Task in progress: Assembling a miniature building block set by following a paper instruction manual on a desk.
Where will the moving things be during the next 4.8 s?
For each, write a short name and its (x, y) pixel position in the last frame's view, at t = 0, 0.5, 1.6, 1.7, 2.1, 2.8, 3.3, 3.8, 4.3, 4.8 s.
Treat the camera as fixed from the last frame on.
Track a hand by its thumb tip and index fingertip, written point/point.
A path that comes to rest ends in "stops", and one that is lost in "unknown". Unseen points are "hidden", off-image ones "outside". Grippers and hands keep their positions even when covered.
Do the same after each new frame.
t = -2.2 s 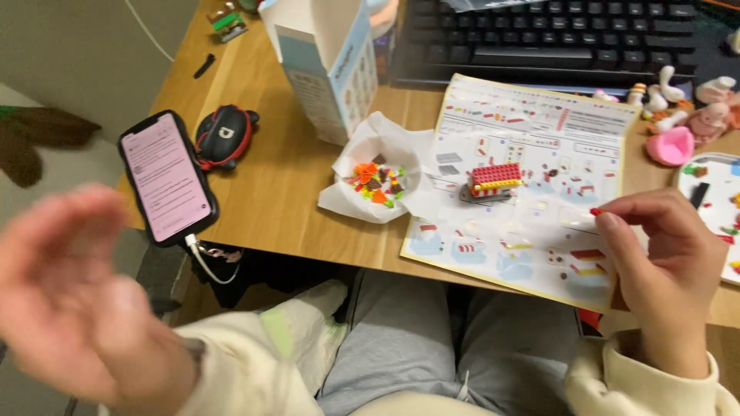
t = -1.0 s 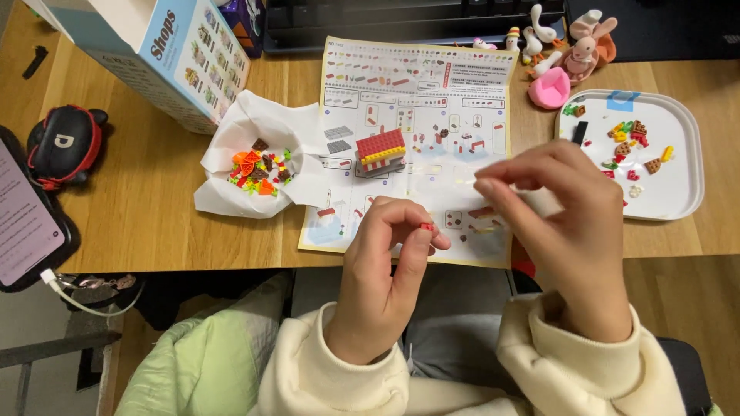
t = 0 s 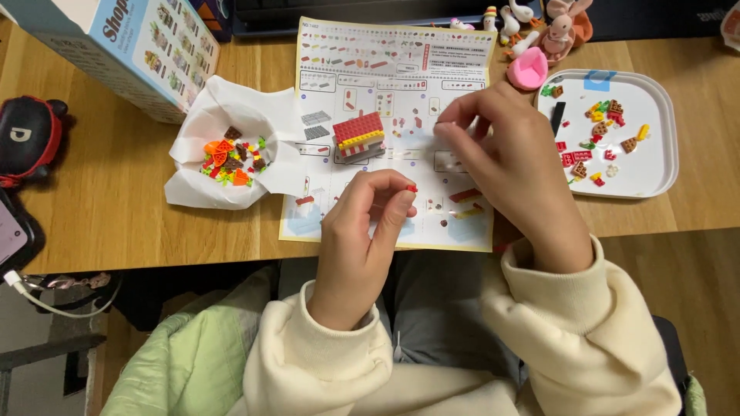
tiny red brick: (412, 190) (426, 201) (438, 211) (439, 212) (442, 213) (439, 206) (433, 193) (412, 178) (471, 137) (461, 147)
tiny dark brown round brick: (442, 152) (464, 195) (446, 209) (446, 210) (445, 211) (441, 205) (429, 191) (415, 176) (473, 133) hidden
left hand: (406, 195)/(406, 192) (418, 205)/(421, 202) (435, 215)/(429, 208) (436, 215)/(427, 208) (435, 216)/(433, 208) (431, 209)/(427, 205) (427, 198)/(434, 182) (406, 185)/(409, 176) (470, 143)/(470, 132) (471, 156)/(475, 142)
right hand: (444, 128)/(446, 128) (473, 181)/(479, 191) (449, 213)/(452, 201) (450, 213)/(452, 201) (453, 212)/(453, 200) (447, 209)/(447, 197) (454, 189)/(438, 186) (473, 186)/(457, 175) (487, 146)/(470, 146) (478, 148)/(468, 143)

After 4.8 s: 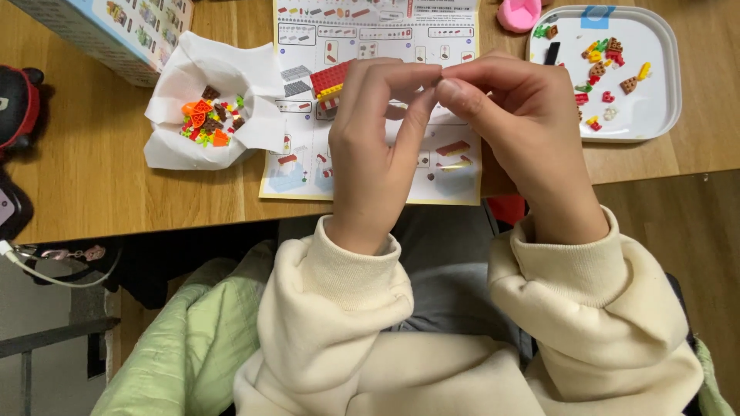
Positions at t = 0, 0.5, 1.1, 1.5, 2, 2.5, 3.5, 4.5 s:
tiny red brick: (425, 85) (417, 96) (422, 94) (470, 77) (469, 89) (457, 93) (459, 87) (456, 87)
tiny dark brown round brick: hidden hidden (427, 97) (474, 82) hidden hidden hidden hidden
red-roofed miniature brick shop: (331, 87) (331, 87) (331, 87) (331, 87) (331, 87) (340, 69) (348, 69) (352, 67)
left hand: (431, 90)/(434, 74) (291, 102)/(277, 57) (321, 102)/(323, 53) (328, 109)/(319, 41) (333, 110)/(324, 45) (329, 100)/(323, 48) (339, 103)/(323, 50) (344, 103)/(323, 51)
right hand: (443, 85)/(434, 83) (423, 96)/(404, 93) (432, 98)/(407, 88) (479, 84)/(457, 71) (474, 94)/(463, 89) (460, 98)/(455, 94) (461, 94)/(455, 89) (459, 92)/(453, 88)

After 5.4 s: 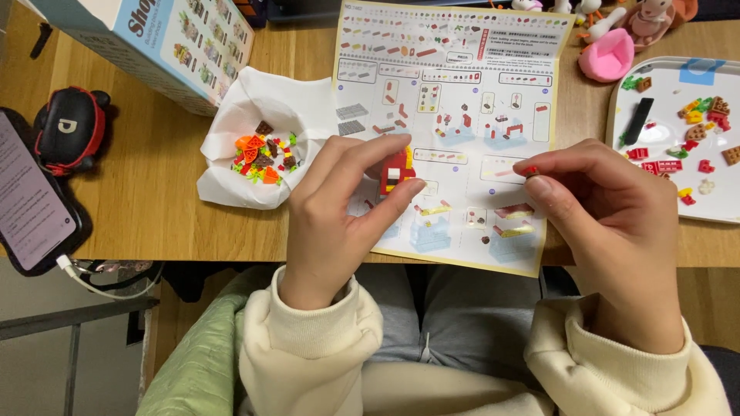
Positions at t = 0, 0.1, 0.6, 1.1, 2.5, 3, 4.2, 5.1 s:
tiny red brick: (530, 170) (530, 170) (530, 169) (531, 169) (571, 191) (554, 282) (468, 221) (547, 203)
tiny dark brown round brick: hidden hidden hidden hidden hidden (554, 287) (467, 227) (541, 205)
red-roofed miniature brick shop: (397, 171) (396, 171) (418, 154) (420, 157) (424, 162) (425, 160) (423, 179) (427, 173)
left hand: (415, 177)/(402, 141) (417, 175)/(403, 146) (422, 180)/(405, 174) (424, 185)/(400, 194) (408, 194)/(422, 184) (409, 190)/(423, 180) (420, 207)/(418, 190) (395, 220)/(399, 213)
right hand: (533, 177)/(527, 169) (534, 177)/(526, 170) (536, 175)/(529, 170) (536, 177)/(525, 169) (576, 200)/(568, 192) (556, 287)/(540, 258) (474, 225)/(477, 210) (536, 203)/(559, 200)

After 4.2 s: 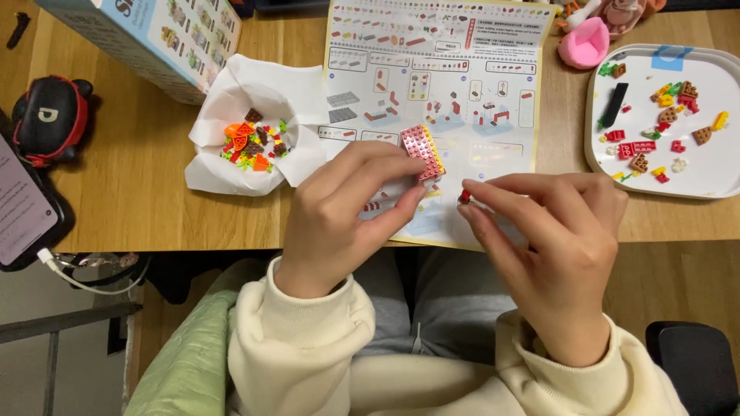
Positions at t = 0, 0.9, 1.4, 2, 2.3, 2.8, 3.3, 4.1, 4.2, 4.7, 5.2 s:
tiny red brick: (465, 195) (539, 177) (536, 184) (531, 184) (508, 196) (484, 214) (468, 219) (498, 239) stops
tiny dark brown round brick: (464, 201) (533, 180) (532, 182) (526, 185) (503, 197) (480, 214) (488, 226) (500, 243) (501, 244) (495, 242) (495, 241)
left hand: (421, 180)/(419, 162) (399, 188)/(402, 182) (412, 185)/(422, 179) (421, 196)/(430, 187) (437, 202)/(449, 191) (474, 222)/(475, 204) (462, 228)/(455, 220) (421, 181)/(404, 163) (416, 177)/(402, 141) (426, 184)/(423, 112) (418, 180)/(422, 117)
right hand: (471, 199)/(474, 185) (528, 178)/(550, 174) (524, 180)/(549, 182) (527, 181)/(541, 179) (501, 195)/(515, 189) (485, 217)/(494, 202) (477, 223)/(482, 214) (502, 237)/(509, 239) stops

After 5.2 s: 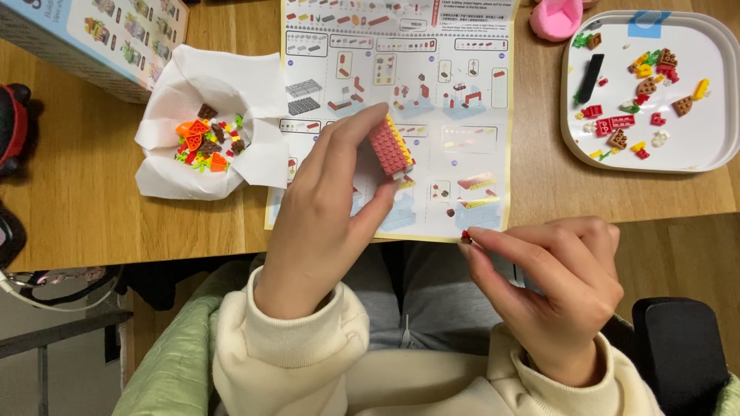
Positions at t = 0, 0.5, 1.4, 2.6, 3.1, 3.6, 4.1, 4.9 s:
tiny red brick: (466, 235) (495, 232) (469, 196) hidden hidden hidden hidden hidden
tiny dark brown round brick: (467, 240) (466, 228) (465, 201) hidden hidden hidden hidden hidden
red-roofed miniature brick shop: (391, 147) (401, 160) (425, 172) (430, 173) (433, 195) (432, 193) (442, 124) (438, 123)
left hand: (383, 180)/(379, 112) (402, 180)/(391, 123) (442, 198)/(407, 131) (437, 187)/(424, 152) (402, 222)/(424, 149) (385, 191)/(411, 140) (397, 138)/(396, 117) (389, 137)/(403, 122)
right hand: (472, 234)/(478, 237) (509, 231)/(508, 228) (493, 192)/(477, 196) (481, 188)/(473, 194) (470, 212)/(487, 155) (431, 228)/(470, 147) (463, 156)/(468, 90) (452, 146)/(463, 64)

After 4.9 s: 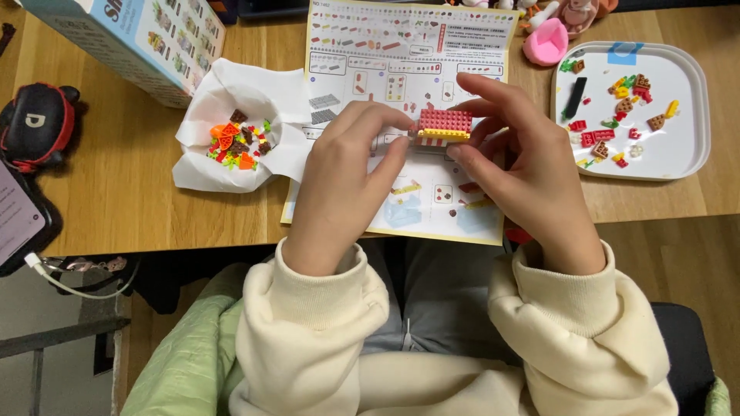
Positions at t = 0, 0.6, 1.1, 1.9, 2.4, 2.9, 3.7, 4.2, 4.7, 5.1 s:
red-roofed miniature brick shop: (443, 128) (443, 138) (446, 146) (444, 137) (492, 113) (543, 73) outside (479, 135) (465, 156) (457, 152)
paper instruction sheet: (405, 122) (405, 122) (405, 122) (405, 122) (405, 122) (403, 140) (393, 94) (436, 203) (441, 186) (441, 171)
left hand: (400, 140)/(412, 127) (402, 145)/(418, 113) (410, 151)/(415, 141) (391, 149)/(394, 145) (447, 275)/(448, 172) (415, 248)/(441, 196) (260, 268)/(280, 165) outside/(406, 307) (425, 202)/(399, 112) (422, 260)/(402, 152)
right hand: (454, 150)/(465, 79) (468, 148)/(465, 85) (473, 153)/(461, 117) (454, 159)/(452, 113) (493, 136)/(512, 94) (546, 94)/(569, 41) unknown

